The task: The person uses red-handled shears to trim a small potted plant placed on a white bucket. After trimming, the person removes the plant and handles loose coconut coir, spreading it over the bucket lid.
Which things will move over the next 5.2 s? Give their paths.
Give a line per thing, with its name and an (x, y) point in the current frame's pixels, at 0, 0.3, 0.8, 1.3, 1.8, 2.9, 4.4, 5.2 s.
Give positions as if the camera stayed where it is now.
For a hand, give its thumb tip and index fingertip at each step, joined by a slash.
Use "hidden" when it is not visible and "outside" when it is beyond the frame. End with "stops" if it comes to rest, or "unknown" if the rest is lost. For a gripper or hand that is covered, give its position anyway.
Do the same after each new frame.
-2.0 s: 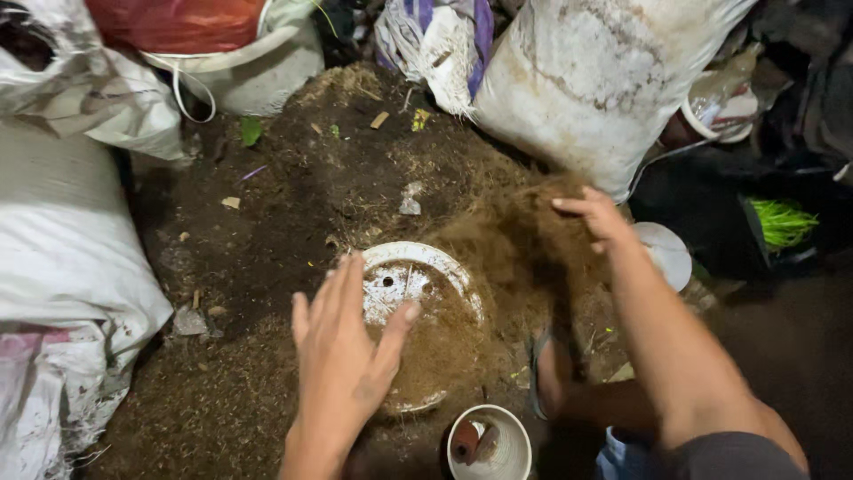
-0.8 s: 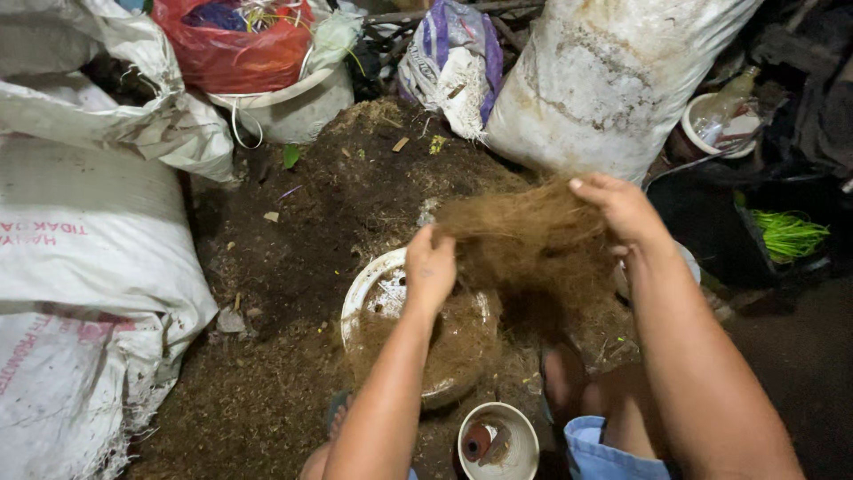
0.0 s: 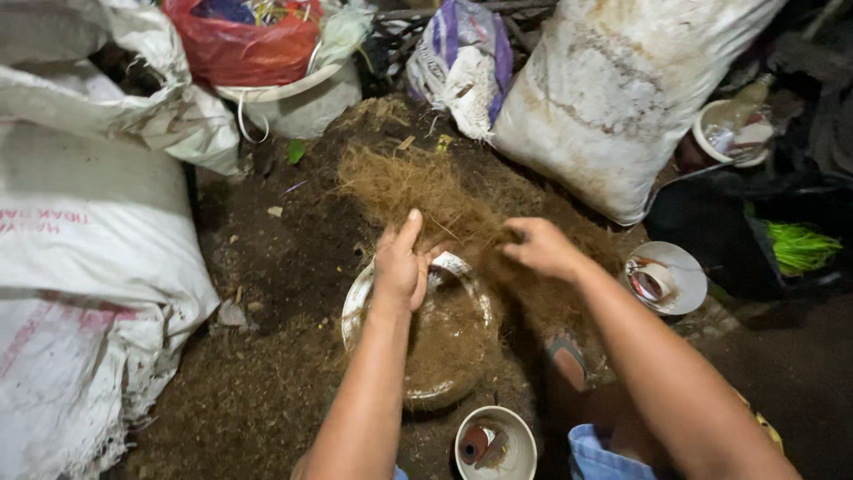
brown coconut coir clump: (446, 213) (422, 213) (458, 240) (502, 260) (308, 247) (415, 254) (423, 299) (436, 284)
left hand: (415, 215)/(422, 204) (380, 212)/(384, 200) (348, 232)/(372, 216) (321, 256)/(307, 259) (356, 264)/(337, 248) (419, 274)/(411, 255) (423, 287)/(415, 293) (414, 272)/(413, 253)
right hand: (503, 251)/(497, 232) (523, 249)/(520, 233) (554, 220)/(553, 200) (520, 213)/(506, 190) (447, 304)/(426, 274) (429, 274)/(425, 247) (432, 279)/(432, 269) (447, 241)/(447, 239)

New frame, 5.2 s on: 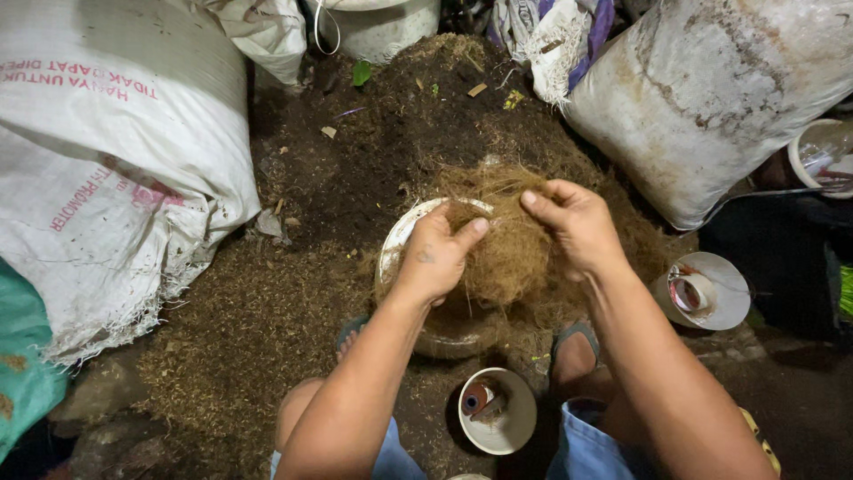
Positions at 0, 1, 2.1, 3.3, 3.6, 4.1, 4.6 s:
brown coconut coir clump: (504, 237) (488, 221) (581, 201) (492, 267) (506, 271) (516, 264) (517, 268)
left hand: (487, 218)/(488, 200) (496, 236)/(483, 202) (391, 216)/(394, 195) (406, 239)/(416, 208) (464, 296)/(477, 276) (492, 273)/(489, 251) (495, 278)/(500, 263)
right hand: (525, 195)/(524, 194) (517, 212)/(502, 193) (608, 183)/(602, 151) (507, 259)/(532, 246) (533, 288)/(536, 271) (508, 289)/(519, 265) (539, 263)/(545, 254)

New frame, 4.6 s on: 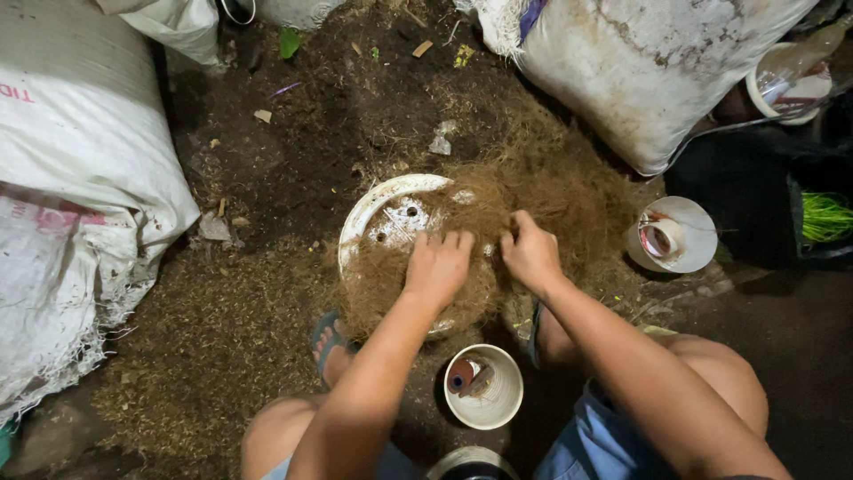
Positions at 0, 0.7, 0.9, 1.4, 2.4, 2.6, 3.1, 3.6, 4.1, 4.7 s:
brown coconut coir clump: (480, 240) (479, 245) (478, 242) (471, 240) (465, 240) (463, 237) (441, 229) (470, 227) (474, 242) (487, 224)
left hand: (458, 254)/(461, 238) (458, 242)/(462, 236) (463, 274)/(471, 257) (485, 306)/(479, 249) (431, 294)/(398, 262) (384, 226)/(371, 202) (419, 213)/(410, 186) (445, 239)/(436, 204) (438, 251)/(442, 227) (456, 212)/(449, 198)
right hand: (502, 233)/(508, 222) (497, 230)/(505, 228) (491, 235)/(497, 231) (483, 234)/(499, 220) (474, 245)/(509, 194) (482, 214)/(521, 165) (454, 203)/(458, 195) (480, 206)/(484, 190) (488, 239)/(490, 221) (493, 173)/(483, 165)

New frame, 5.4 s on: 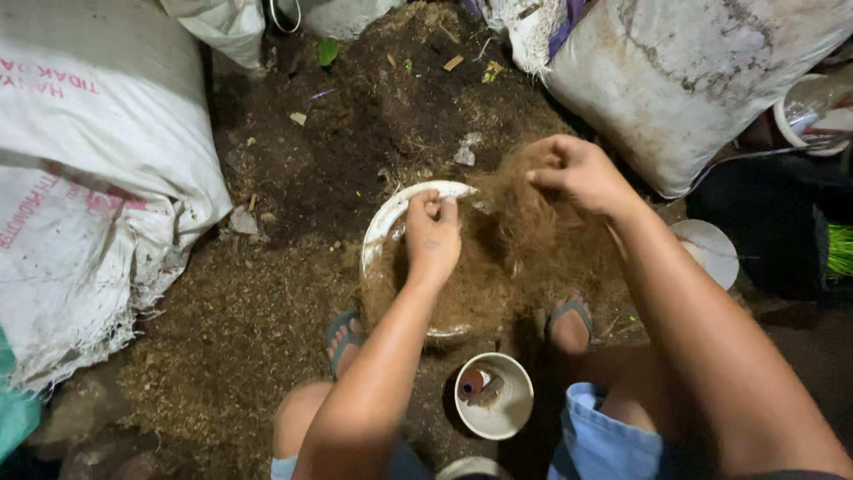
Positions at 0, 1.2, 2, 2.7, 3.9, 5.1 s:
brown coconut coir clump: (525, 207) (469, 199) (456, 261) (456, 269) (486, 258) (548, 226)
left hand: (451, 199)/(437, 192) (449, 198)/(435, 191) (441, 255)/(426, 253) (427, 254)/(407, 243) (509, 296)/(484, 241) (536, 247)/(499, 199)
right hand: (531, 175)/(529, 155) (468, 197)/(461, 185) (466, 250)/(464, 221) (459, 304)/(456, 256) (526, 201)/(541, 184) (656, 138)/(666, 142)

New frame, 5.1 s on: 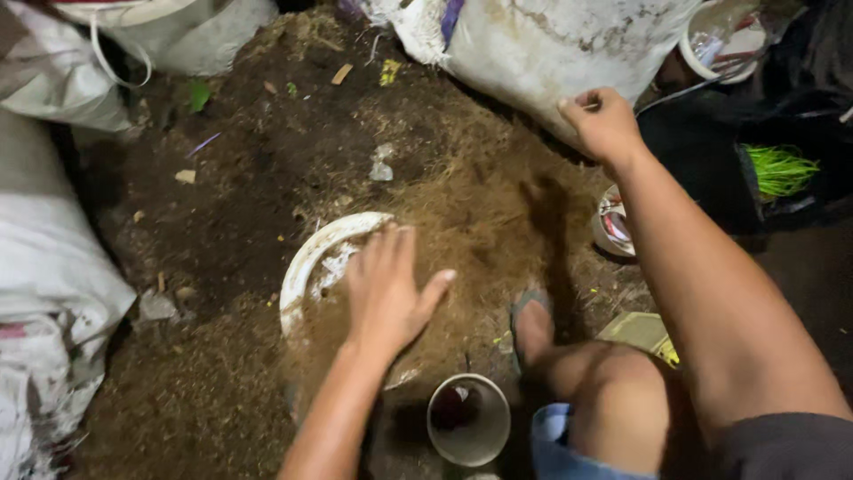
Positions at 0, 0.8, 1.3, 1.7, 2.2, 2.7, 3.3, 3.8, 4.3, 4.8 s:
brown coconut coir clump: (460, 247) (499, 203) (555, 148) (527, 181) (516, 171) (62, 460) outside outside (341, 400) (298, 369)
left hand: (451, 275)/(402, 227) (361, 278)/(310, 233) (375, 280)/(325, 229) (386, 285)/(339, 228) (377, 276)/(326, 231) (320, 238)/(317, 208) (351, 285)/(355, 235) (382, 265)/(380, 228) (396, 276)/(383, 233) (304, 227)/(321, 213)
right hand: (558, 114)/(571, 114) (489, 230)/(489, 215) (568, 141)/(561, 123) (540, 170)/(539, 151) (562, 130)/(556, 102) (365, 207)/(355, 166) (386, 273)/(357, 242) (425, 228)/(401, 191) (434, 191)/(419, 158) (429, 165)/(428, 137)

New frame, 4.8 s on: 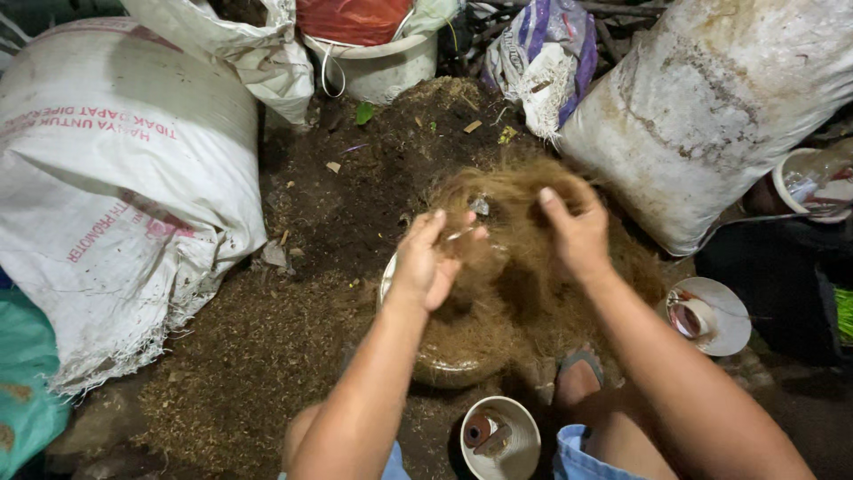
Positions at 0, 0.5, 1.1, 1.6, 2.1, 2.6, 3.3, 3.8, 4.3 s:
brown coconut coir clump: (507, 227) (467, 223) (531, 252) (451, 207) (475, 237) (463, 242) (475, 245) (477, 253) (460, 252)
left hand: (439, 213)/(451, 209) (430, 217)/(427, 204) (319, 204)/(325, 186) (427, 218)/(429, 211) (424, 203)/(428, 211) (467, 223)/(449, 235) (484, 248)/(476, 229) (472, 234)/(467, 218) (450, 224)/(450, 244)
right hand: (544, 194)/(548, 176) (501, 228)/(502, 209) (547, 234)/(531, 211) (478, 229)/(476, 207) (500, 213)/(489, 215) (496, 219)/(488, 217) (492, 222)/(492, 223) (493, 226)/(491, 220) (475, 249)/(468, 235)

